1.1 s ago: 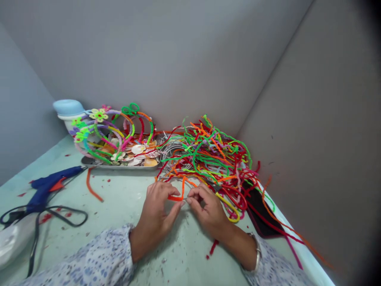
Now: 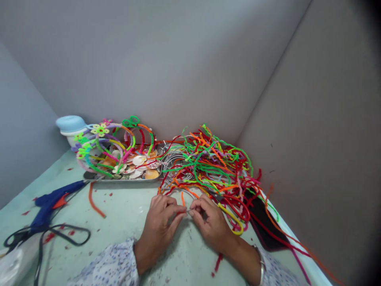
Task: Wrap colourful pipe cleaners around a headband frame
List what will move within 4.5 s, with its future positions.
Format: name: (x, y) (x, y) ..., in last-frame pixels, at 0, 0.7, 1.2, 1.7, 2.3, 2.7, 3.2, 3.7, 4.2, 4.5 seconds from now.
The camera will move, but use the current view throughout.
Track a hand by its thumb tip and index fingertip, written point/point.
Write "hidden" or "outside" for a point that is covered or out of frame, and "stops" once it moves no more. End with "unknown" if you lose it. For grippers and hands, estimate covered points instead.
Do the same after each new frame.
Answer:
orange pipe cleaner: (183, 204) (179, 213) (180, 215) (179, 214) (182, 219) (182, 222) (181, 218) (184, 216) stops
left hand: (183, 212)/(187, 210) (182, 215)/(185, 214) (182, 216)/(183, 220) (183, 216)/(184, 219) (184, 215)/(185, 224) (182, 213)/(184, 222) (181, 219)/(183, 223) (183, 216)/(185, 218) (184, 216)/(185, 218) (185, 218)/(184, 221)

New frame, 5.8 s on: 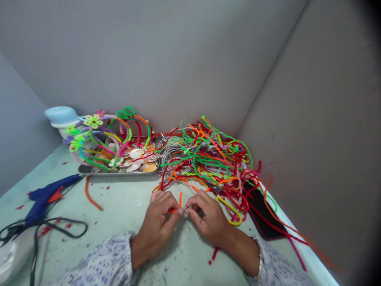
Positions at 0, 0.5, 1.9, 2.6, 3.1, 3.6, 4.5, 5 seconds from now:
left hand: (181, 207)/(177, 217) (182, 207)/(178, 216) (180, 207)/(185, 203) (181, 208)/(184, 209) stops

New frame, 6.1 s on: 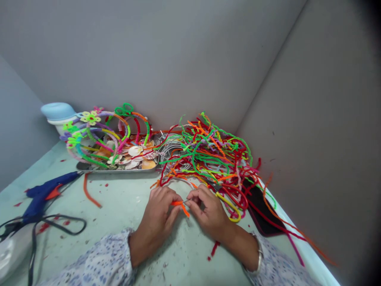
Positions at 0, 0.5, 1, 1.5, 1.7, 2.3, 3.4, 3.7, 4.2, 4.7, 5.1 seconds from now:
left hand: (181, 204)/(182, 205) (182, 206)/(180, 208) (182, 207)/(178, 212) (183, 209)/(182, 213) (181, 208)/(181, 213) (178, 206)/(176, 214) (182, 207)/(180, 202) (178, 206)/(186, 206) stops
right hand: (189, 202)/(188, 200) (190, 203)/(188, 201) (188, 210)/(186, 204) (189, 205)/(188, 205) (188, 205)/(188, 205) (188, 210)/(185, 205) (189, 202)/(187, 201) stops

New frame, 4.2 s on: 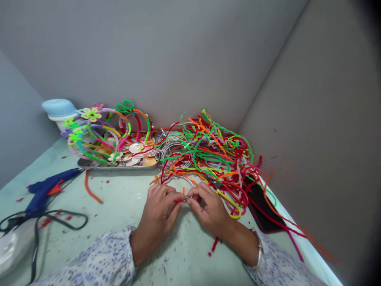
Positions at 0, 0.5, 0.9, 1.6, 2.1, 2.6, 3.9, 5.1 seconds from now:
left hand: (180, 201)/(186, 199) (181, 202)/(185, 201) (181, 202)/(184, 200) (182, 202)/(184, 202) (181, 201)/(182, 207) (181, 200)/(182, 204) (181, 203)/(183, 206) (181, 202)/(179, 207)

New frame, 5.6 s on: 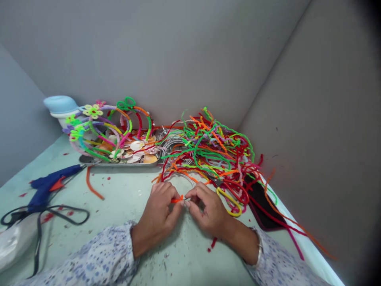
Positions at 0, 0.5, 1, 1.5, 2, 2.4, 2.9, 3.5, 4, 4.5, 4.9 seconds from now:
orange pipe cleaner: (178, 199) (180, 202) (180, 203) (181, 202) (178, 196) (182, 192) (178, 196) (178, 196) (178, 197) (177, 200) (178, 201)
left hand: (182, 200)/(177, 207) (183, 203)/(180, 209) (185, 203)/(181, 207) (183, 203)/(183, 206) (180, 199)/(182, 197) (179, 197)/(186, 197) (179, 197)/(185, 192) (181, 197)/(184, 196) (182, 197)/(183, 201) (184, 198)/(185, 206) (183, 200)/(183, 209)
right hand: (190, 203)/(187, 199) (188, 198)/(190, 203) (189, 199)/(187, 200) (189, 197)/(189, 199) (191, 194)/(188, 192) (192, 194)/(188, 192) (191, 194)/(189, 193) (190, 194)/(188, 193) (191, 195)/(188, 193) stops

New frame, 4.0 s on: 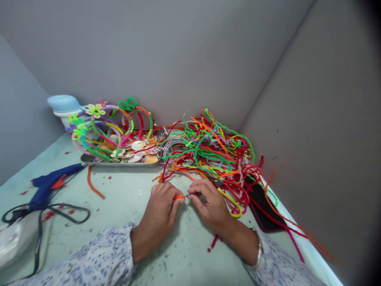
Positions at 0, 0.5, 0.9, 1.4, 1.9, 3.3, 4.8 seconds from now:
metal headband frame: (186, 195) (187, 197) (187, 198) (188, 198) (188, 199) (185, 199) (202, 197)
orange pipe cleaner: (179, 197) (177, 200) (179, 201) (181, 202) (180, 202) (175, 201) (187, 177)
left hand: (182, 197)/(183, 201) (184, 198)/(186, 206) (184, 200)/(183, 209) (184, 204)/(186, 205) (184, 203)/(186, 200) (182, 196)/(181, 205) (180, 174)/(181, 181)
right hand: (192, 195)/(189, 193) (194, 195)/(190, 193) (194, 196)/(189, 195) (195, 195)/(191, 194) (193, 196)/(190, 195) (189, 200)/(187, 196) (201, 181)/(196, 179)

